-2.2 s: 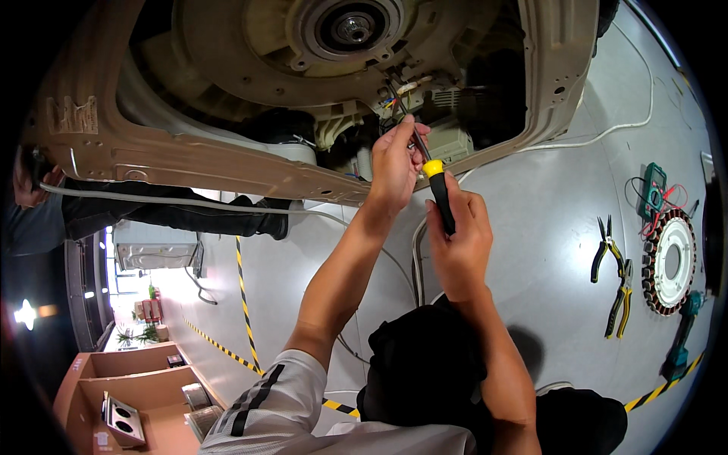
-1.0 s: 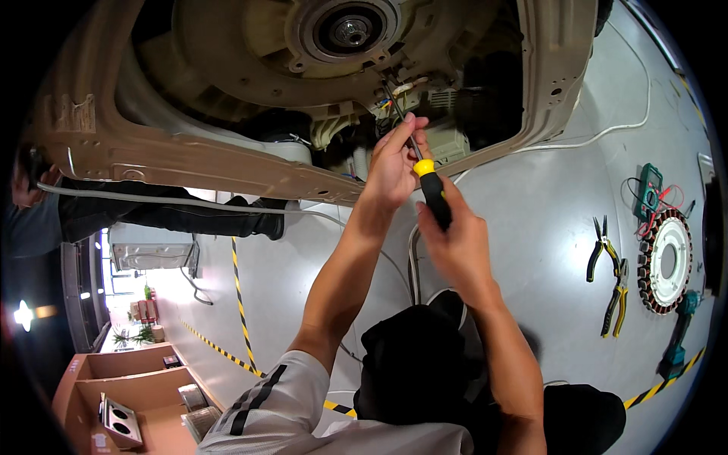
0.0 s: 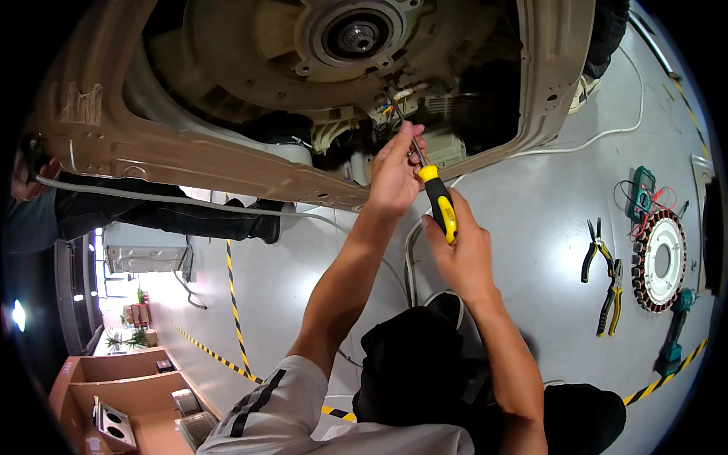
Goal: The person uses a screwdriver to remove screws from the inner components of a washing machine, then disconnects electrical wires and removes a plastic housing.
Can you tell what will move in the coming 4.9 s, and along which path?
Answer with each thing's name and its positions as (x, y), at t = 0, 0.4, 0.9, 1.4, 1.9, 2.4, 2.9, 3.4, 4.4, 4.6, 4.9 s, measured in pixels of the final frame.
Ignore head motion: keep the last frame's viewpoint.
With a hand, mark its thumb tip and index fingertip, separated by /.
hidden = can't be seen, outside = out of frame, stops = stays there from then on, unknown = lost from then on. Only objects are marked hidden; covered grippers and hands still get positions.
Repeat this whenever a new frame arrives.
right hand: (429, 217)/(436, 195) (446, 212)/(432, 203) (451, 211)/(438, 202) (461, 203)/(433, 197) (458, 209)/(426, 206) (458, 209)/(442, 198) (451, 212)/(449, 197) (447, 216)/(454, 193) (443, 212)/(470, 181) (455, 202)/(446, 196) (442, 212)/(455, 189)

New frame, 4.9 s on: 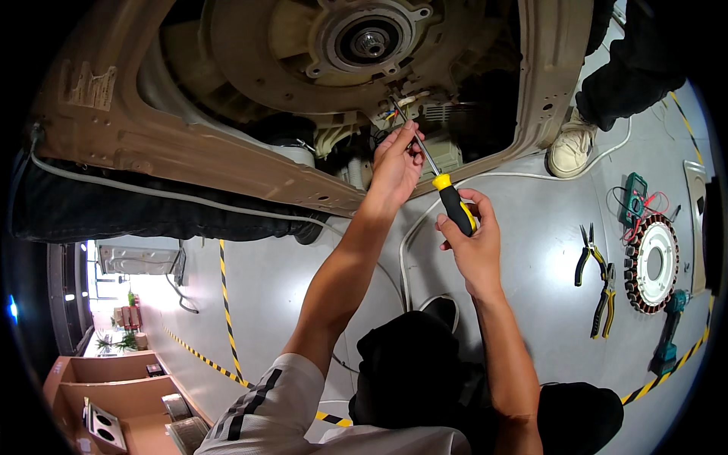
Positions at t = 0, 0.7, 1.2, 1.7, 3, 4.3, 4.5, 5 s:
yellow and black screwdriver: (439, 177) (447, 203) (456, 219) (482, 214) (578, 259) (595, 415) outside outside
small metal screws: hidden (394, 128) (391, 163) (402, 199) hidden (558, 329) (526, 428) hidden
left hand: (405, 123)/(415, 126) (384, 128)/(410, 131) (381, 148)/(394, 149) (395, 185)/(406, 185) (453, 249)/(443, 241) (572, 315)/(564, 333) (553, 400)/(542, 424) unknown
right hand: (444, 215)/(456, 194) (460, 231)/(457, 231) (470, 241)/(470, 237) (490, 234)/(483, 235) (589, 275)/(593, 265) (596, 430)/(591, 431) outside unknown

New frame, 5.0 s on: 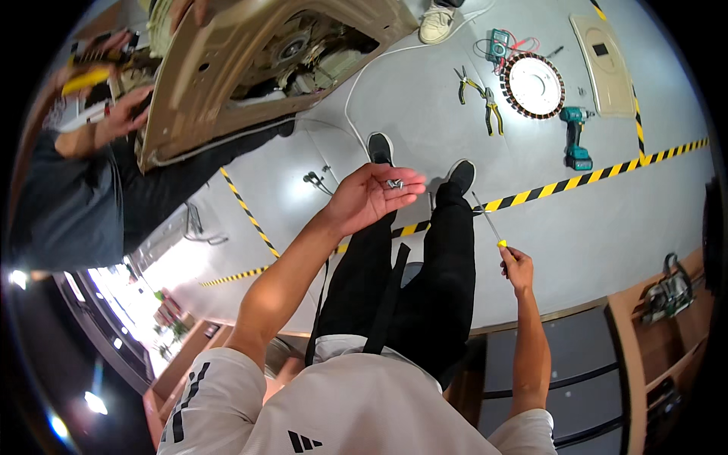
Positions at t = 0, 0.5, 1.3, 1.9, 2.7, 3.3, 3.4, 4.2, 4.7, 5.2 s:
yellow and black screwdriver: (497, 234) (528, 237) (476, 264) (387, 277) (338, 155) (332, 147) (331, 148) (331, 149) (331, 149) (340, 143)
small metal screws: (394, 184) (370, 239) hidden hidden hidden hidden hidden hidden hidden hidden
left hand: (383, 165)/(413, 174) (360, 236)/(377, 222) (335, 335)/(337, 327) (357, 288)/(372, 290) (340, 143)/(355, 156) (336, 135)/(351, 145) (336, 136)/(350, 146) (336, 138)/(350, 147) (336, 139)/(352, 147) (344, 135)/(357, 145)
right hand: (504, 249)/(503, 252) (536, 245)/(538, 252) (483, 264)/(495, 271) (401, 284)/(406, 274) (334, 13)/(341, 11) (326, 10)/outside (320, 9)/outside (337, 8)/(342, 5) (335, 18)/(336, 13) (341, 20)/(340, 10)

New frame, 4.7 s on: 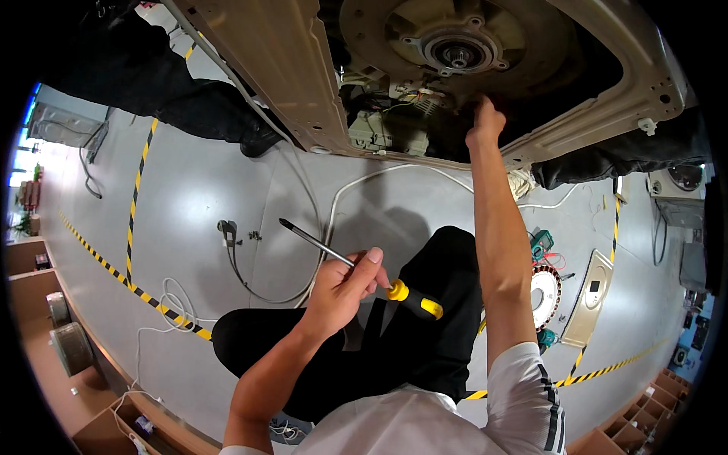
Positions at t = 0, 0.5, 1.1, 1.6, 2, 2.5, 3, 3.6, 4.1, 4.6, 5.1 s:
yellow and black screwdriver: (373, 276) (387, 276) (393, 287) (379, 256) (375, 254) (380, 266) (395, 260) stops
left hand: (374, 253)/(382, 285) (385, 252)/(388, 284) (377, 262)/(379, 292) (380, 236)/(364, 261) (386, 251)/(373, 264) (383, 265)/(368, 266) (440, 111)/(434, 122) (440, 103)/(436, 108) (438, 104)/(433, 109) (437, 94)/(429, 98) (437, 97)/(423, 100)
right hand: (478, 94)/(479, 91) (479, 103)/(487, 93) (439, 119)/(446, 120) (443, 116)/(445, 111) (450, 124)/(450, 119) (456, 122)/(456, 114) (451, 118)/(451, 111) (449, 114)/(446, 110) (451, 115)/(449, 111) (450, 115)/(450, 111) (449, 121)/(444, 121)

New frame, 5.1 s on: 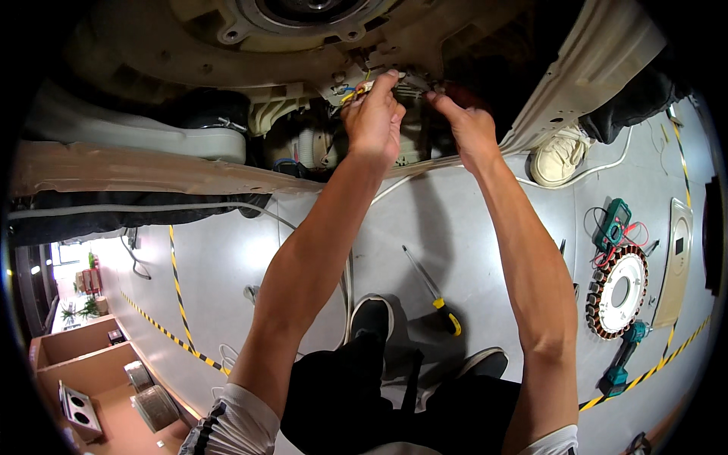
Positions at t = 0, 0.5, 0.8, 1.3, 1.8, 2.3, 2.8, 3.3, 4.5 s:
wire harness with grey connector: (387, 80) (391, 117) (396, 118) (390, 121) (389, 126) (384, 116) (389, 107) stops
left hand: (394, 71)/(377, 85) (389, 117)/(382, 130) (393, 136)/(397, 135) (378, 180)/(390, 172) (398, 130)/(405, 135) (397, 121)/(403, 127) (402, 120)/(404, 122) stops
right hand: (434, 97)/(430, 99) (430, 130)/(430, 121) (438, 123)/(440, 116) (439, 123)/(438, 116) (429, 136)/(430, 134) (419, 126)/(422, 111) (426, 120)/(427, 105) (423, 120)/(421, 114) (423, 126)/(422, 105)

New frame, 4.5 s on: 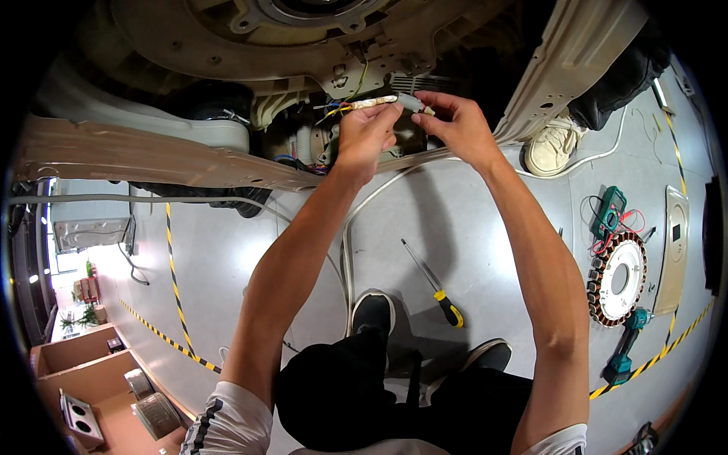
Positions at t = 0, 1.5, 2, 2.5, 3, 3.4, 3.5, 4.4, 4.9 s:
wire harness with grey connector: (384, 100) (393, 101) (386, 103) (389, 107) (390, 109) (401, 110) (400, 107) hidden hidden
yellow-green ground wire: (359, 85) (359, 85) (359, 85) (359, 85) (359, 85) (359, 85) (359, 85) (342, 107) (320, 121)
left hand: (399, 108)/(398, 115) (386, 97)/(395, 111) (388, 107)/(394, 113) (401, 121)/(406, 120) (401, 131)/(406, 134) (389, 172)/(396, 176) (380, 167)/(386, 169) (355, 115)/(358, 122) (361, 136)/(373, 160)
right hand: (418, 117)/(417, 98) (433, 103)/(418, 109) (424, 120)/(419, 106) (426, 124)/(417, 112) (423, 127)/(419, 107) (432, 116)/(428, 100) (433, 114)/(429, 98) (433, 123)/(433, 104) (429, 113)/(428, 99)

